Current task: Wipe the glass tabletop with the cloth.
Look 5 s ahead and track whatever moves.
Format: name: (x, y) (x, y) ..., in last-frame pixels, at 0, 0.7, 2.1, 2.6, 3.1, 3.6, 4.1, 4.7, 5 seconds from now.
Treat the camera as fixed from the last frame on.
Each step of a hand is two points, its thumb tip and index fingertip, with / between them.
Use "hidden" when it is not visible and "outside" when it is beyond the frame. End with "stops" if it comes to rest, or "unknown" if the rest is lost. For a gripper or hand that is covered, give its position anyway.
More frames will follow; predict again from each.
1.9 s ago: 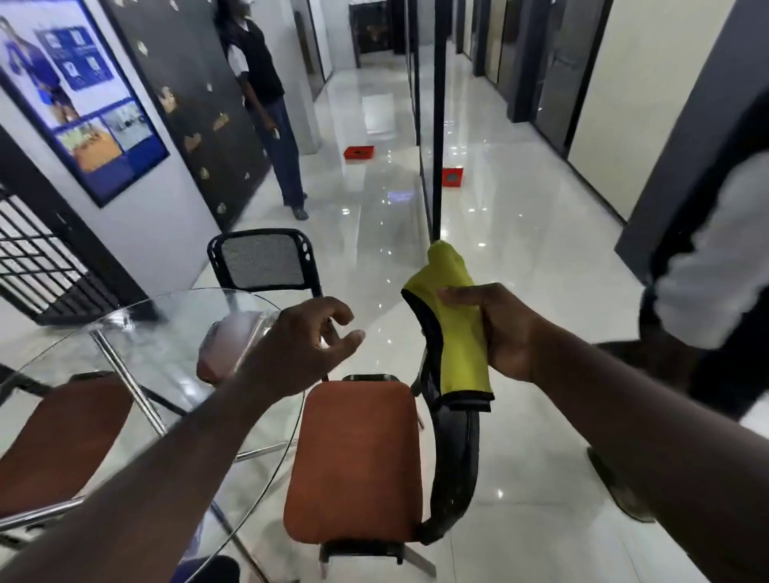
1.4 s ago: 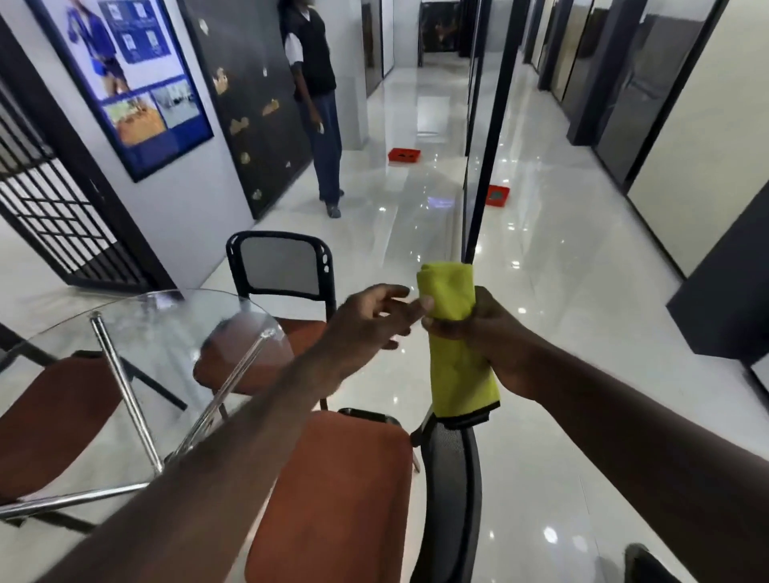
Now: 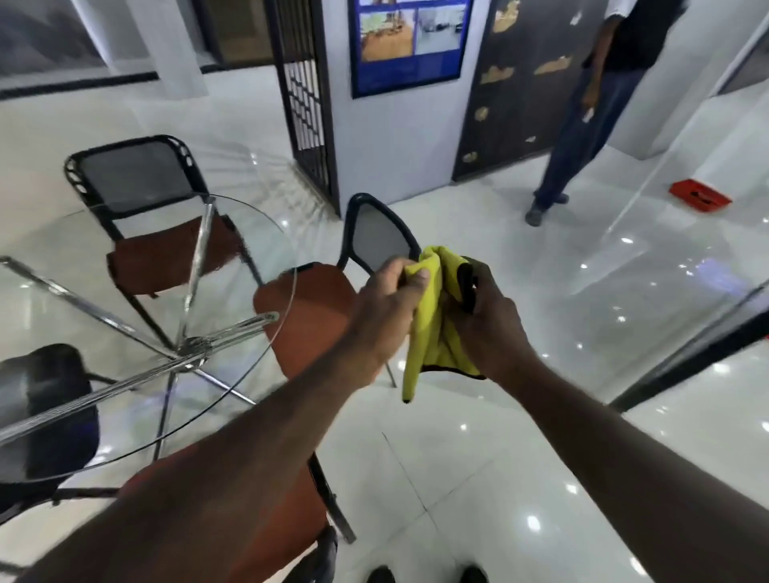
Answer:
yellow cloth with black trim: (437, 315) (285, 312) (176, 304) (205, 302) (200, 304) (221, 284) (247, 307) (255, 269) (247, 252)
left hand: (428, 271)/(424, 279) (244, 293)/(242, 301) (189, 346)/(160, 346) (189, 344)/(159, 344) (189, 345)/(160, 346) (190, 345)/(160, 344) (189, 342)/(160, 342) (207, 309)/(176, 305) (203, 282)/(168, 276)
right hand: (452, 300)/(460, 267) (286, 314)/(281, 308) (187, 317)/(163, 302) (206, 307)/(180, 295) (201, 305)/(175, 294) (214, 295)/(194, 277) (244, 311)/(221, 295) (247, 268)/(237, 247) (247, 260)/(224, 248)

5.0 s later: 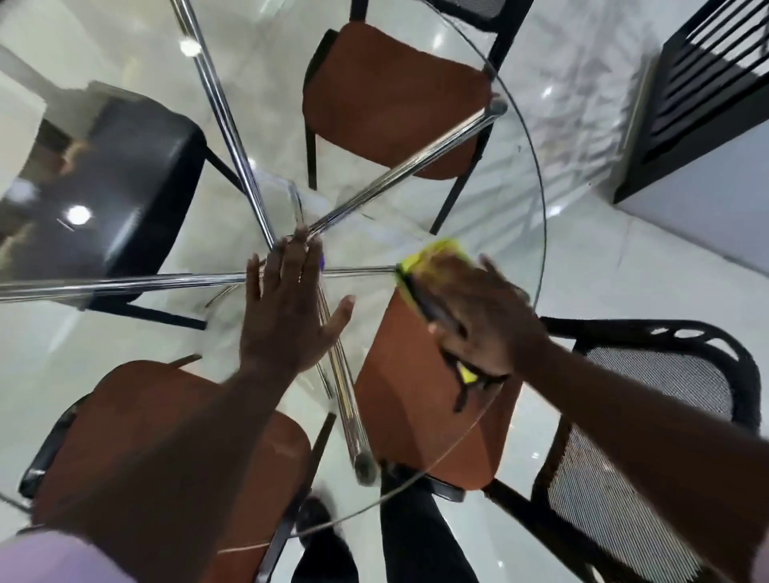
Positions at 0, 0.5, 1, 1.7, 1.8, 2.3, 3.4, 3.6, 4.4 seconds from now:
yellow cloth with black trim: (449, 307) (448, 179) (499, 150) (449, 360) (508, 309) (524, 204) (482, 172) (463, 92) (207, 291)
left hand: (342, 293)/(306, 238) (339, 294)/(302, 240) (340, 293)/(304, 240) (343, 297)/(306, 244) (341, 297)/(306, 245) (342, 296)/(307, 241) (389, 203)/(358, 152) (384, 191)/(356, 146) (74, 384)/(26, 349)
right hand: (435, 318)/(425, 262) (436, 186)/(450, 139) (475, 144)/(506, 104) (436, 349)/(445, 297) (473, 302)/(499, 255) (495, 193)/(527, 152) (453, 180)/(466, 130) (439, 84)/(450, 44) (194, 308)/(162, 254)

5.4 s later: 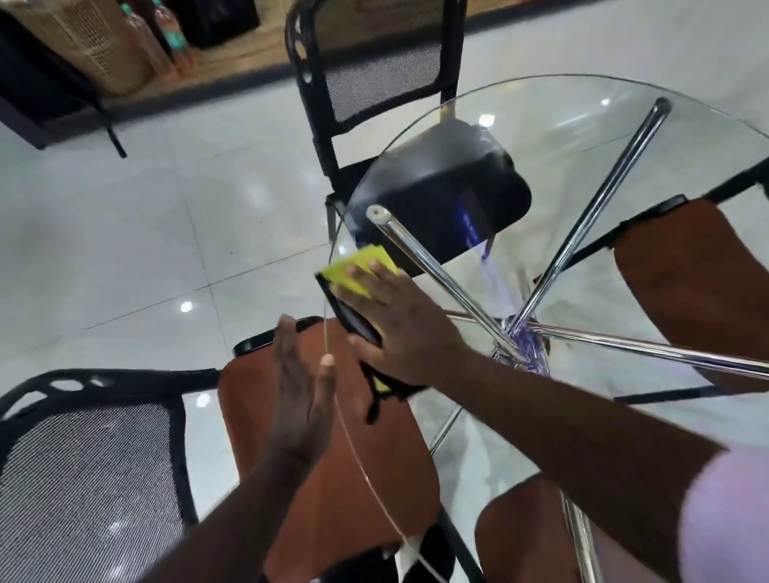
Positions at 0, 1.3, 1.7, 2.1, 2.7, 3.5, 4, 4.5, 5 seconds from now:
yellow cloth with black trim: (370, 315) (761, 560) outside (747, 466) (688, 217) (716, 149) outside outside outside
left hand: (328, 358)/(291, 319) (558, 531)/(541, 458) (642, 544)/(628, 458) (611, 433)/(615, 345) (541, 286)/(549, 189) (540, 282)/(552, 177) (760, 413)/(746, 312) outside/(595, 521) outside
right hand: (353, 334)/(339, 283) (724, 542)/(759, 484) outside (729, 456)/(753, 404) (661, 200)/(688, 179) (704, 139)/(712, 126) outside outside outside

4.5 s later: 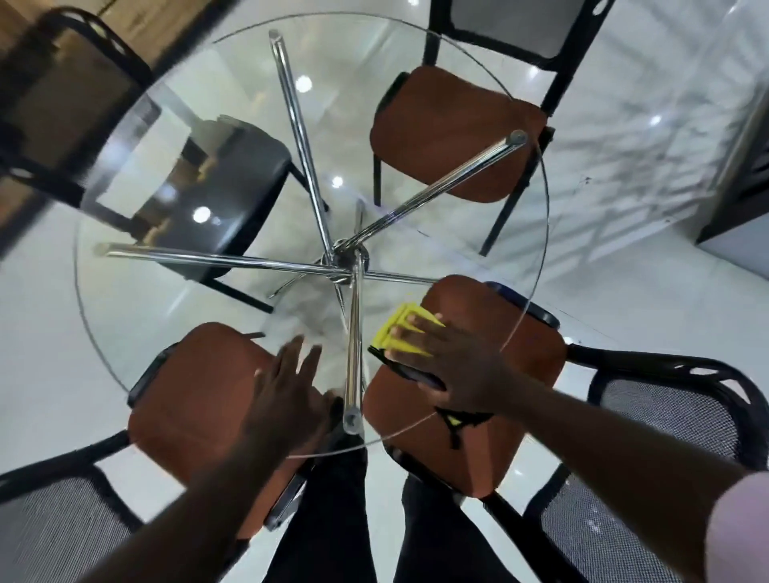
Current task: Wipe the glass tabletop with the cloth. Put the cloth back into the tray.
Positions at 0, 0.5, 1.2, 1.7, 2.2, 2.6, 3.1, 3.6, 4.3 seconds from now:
yellow cloth with black trim: (423, 358) (309, 434) outside outside outside outside outside outside outside
left hand: (331, 401)/(315, 353) (228, 471)/(223, 455) outside outside outside outside outside outside outside
right hand: (431, 366)/(398, 341) (304, 455)/(282, 407) outside outside outside outside outside outside outside

